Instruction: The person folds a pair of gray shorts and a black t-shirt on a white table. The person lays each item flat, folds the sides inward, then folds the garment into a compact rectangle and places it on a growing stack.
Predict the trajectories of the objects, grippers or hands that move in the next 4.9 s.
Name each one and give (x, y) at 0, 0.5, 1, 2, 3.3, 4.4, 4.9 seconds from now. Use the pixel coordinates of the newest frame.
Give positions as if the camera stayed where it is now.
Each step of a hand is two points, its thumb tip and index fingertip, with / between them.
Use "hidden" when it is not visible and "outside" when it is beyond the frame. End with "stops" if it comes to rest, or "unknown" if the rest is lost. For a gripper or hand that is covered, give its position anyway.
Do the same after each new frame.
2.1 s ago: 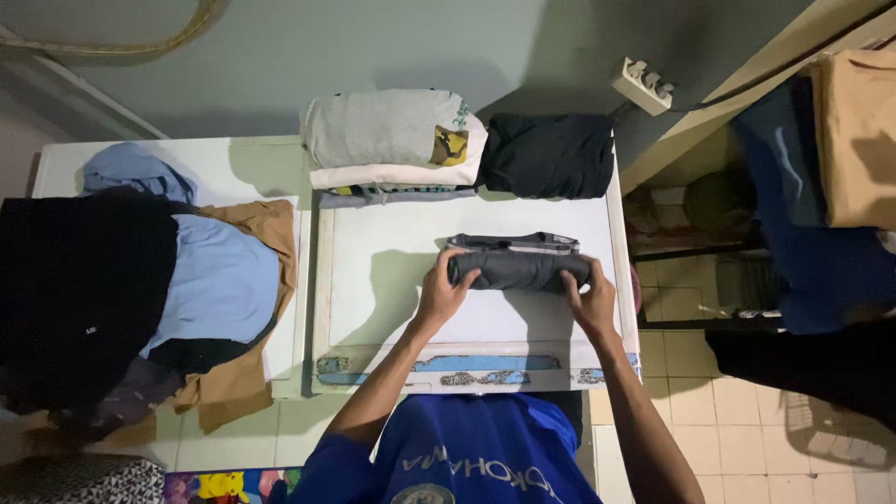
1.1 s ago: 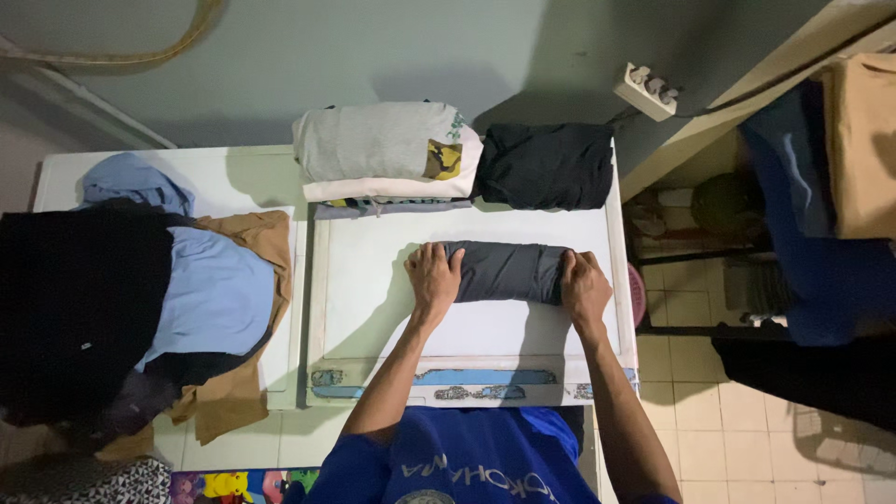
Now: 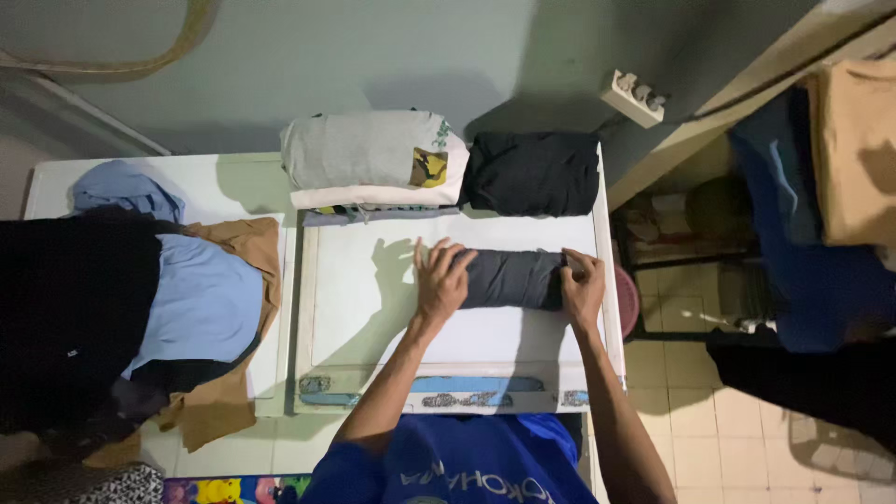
dark gray shorts: (511, 279) (514, 278) (511, 278) (495, 275) (495, 274) (494, 280) (494, 287)
left hand: (463, 264)/(473, 251) (505, 271)/(509, 253) (504, 270)/(508, 251) (458, 242)/(455, 247) (443, 269)/(437, 270) (449, 251)/(441, 258) (453, 260)/(443, 264)
right hand: (565, 265)/(566, 249) (559, 260)/(563, 263) (578, 261)/(578, 265) (530, 254)/(529, 254) (527, 252)/(531, 252) (529, 268)/(527, 259) (526, 271)/(525, 263)

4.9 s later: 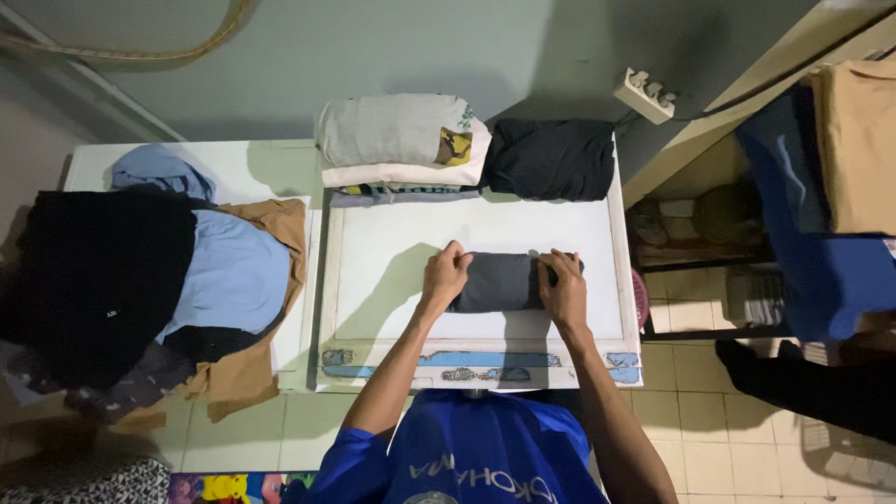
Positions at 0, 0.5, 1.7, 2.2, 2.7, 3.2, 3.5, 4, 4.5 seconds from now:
dark gray shorts: (510, 281) (510, 284) (512, 284) (514, 286) (509, 273) (512, 276) (513, 274) (505, 263) (502, 254)
left hand: (470, 255)/(460, 259) (460, 272)/(452, 265) (459, 284)/(449, 288) (459, 282)/(450, 291) (454, 285)/(444, 273) (460, 286)/(447, 278) (455, 283)/(448, 285) (450, 281)/(441, 273) (450, 283)/(443, 282)
right hand: (542, 265)/(541, 258) (544, 267)/(573, 257) (563, 261)/(570, 264) (570, 263)/(575, 265) (566, 273)/(578, 253) (564, 274)/(577, 254) (565, 274)/(577, 254) (561, 278)/(581, 257) (560, 271)/(568, 272)

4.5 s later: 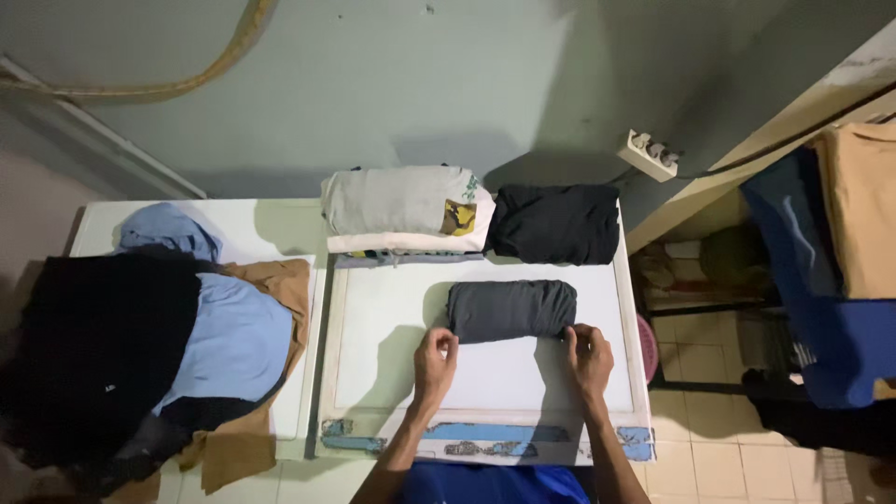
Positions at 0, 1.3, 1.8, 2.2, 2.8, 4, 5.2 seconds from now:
dark gray shorts: (511, 309) (508, 318) (500, 343) (507, 348) (511, 346) (512, 369) (424, 201)
left hand: (458, 338)/(451, 336) (448, 344)/(444, 341) (446, 331)/(434, 327) (446, 322)/(440, 328) (462, 324)/(436, 313) (470, 369)/(442, 349) (350, 185)/(334, 165)
right hand: (570, 329)/(579, 330) (566, 344)/(573, 348) (557, 333)/(569, 338) (572, 341)/(572, 350) (570, 346)/(576, 348) (553, 375)/(570, 370) (480, 189)/(493, 188)

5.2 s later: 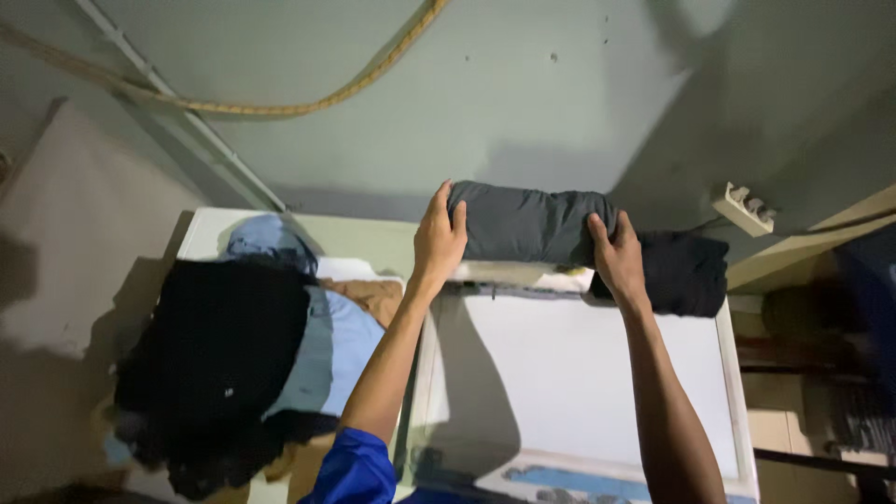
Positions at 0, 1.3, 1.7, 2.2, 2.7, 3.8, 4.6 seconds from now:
dark gray shorts: (529, 225) (529, 230) (523, 215) (521, 218) (494, 229) stops
left hand: (462, 203)/(446, 182) (481, 211)/(477, 185) (516, 206)/(517, 182) (518, 208)/(518, 179) (505, 282)/(510, 285) (481, 447)/(484, 434) (289, 485)/(278, 472)
right hand: (594, 218)/(601, 218) (593, 227)/(604, 225) (536, 207)/(545, 185) (535, 215)/(546, 191) (565, 269)/(567, 257) (561, 431)/(558, 409) (410, 431)/(405, 409)

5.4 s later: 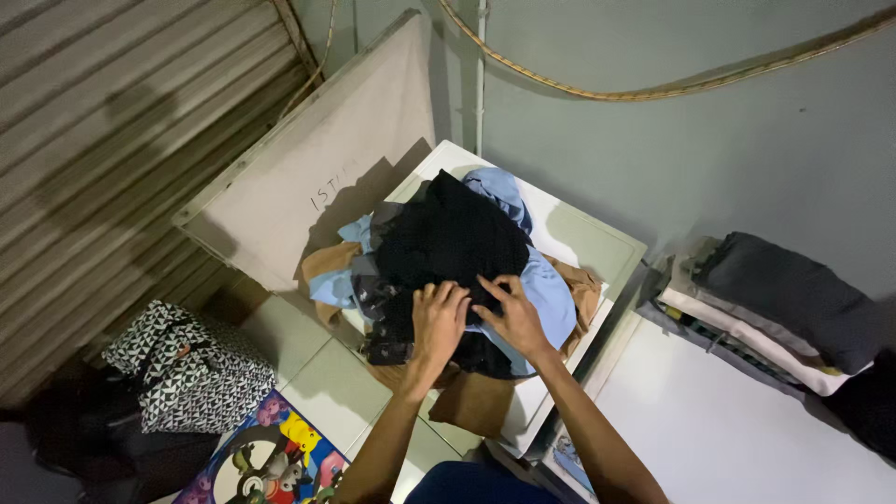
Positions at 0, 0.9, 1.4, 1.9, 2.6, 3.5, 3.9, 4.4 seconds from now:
black t-shirt: (455, 249) (553, 322) (584, 348) (645, 421) (658, 426) (658, 433) (676, 443) (688, 449)
left hand: (467, 298)/(465, 290) (585, 378)/(583, 371) (699, 426)/(694, 419) (729, 414)/(725, 411) (781, 498)/(761, 452) (763, 443)/(738, 449) (832, 482)/(822, 435) (869, 503)/outside
right hand: (476, 312)/(480, 279) (628, 376)/(617, 359) (714, 452)/(726, 431) outside outside (868, 492)/(868, 487) outside/(879, 488) outside

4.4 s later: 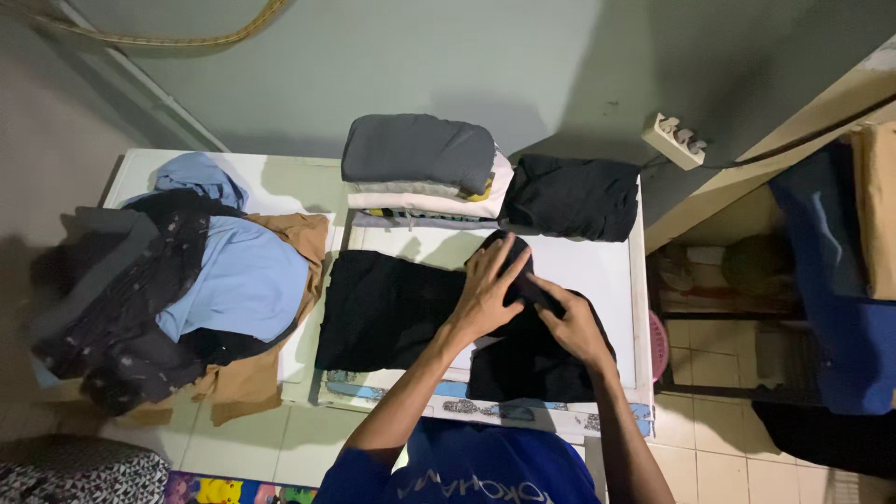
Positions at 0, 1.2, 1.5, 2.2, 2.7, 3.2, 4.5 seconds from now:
black t-shirt: (469, 319) (496, 318) (505, 318) (493, 312) (518, 298) (508, 305) (493, 312)
left hand: (517, 299)/(521, 258) (497, 297)/(503, 300) (467, 276)/(456, 291) (490, 301)/(488, 270) (478, 294)/(476, 278) (468, 305)/(465, 292) (446, 311)/(429, 295)
right hand: (537, 307)/(533, 271) (558, 289)/(558, 269) (570, 259)/(566, 235) (492, 337)/(512, 287) (555, 316)/(571, 273) (513, 341)/(537, 288) (530, 358)/(545, 332)

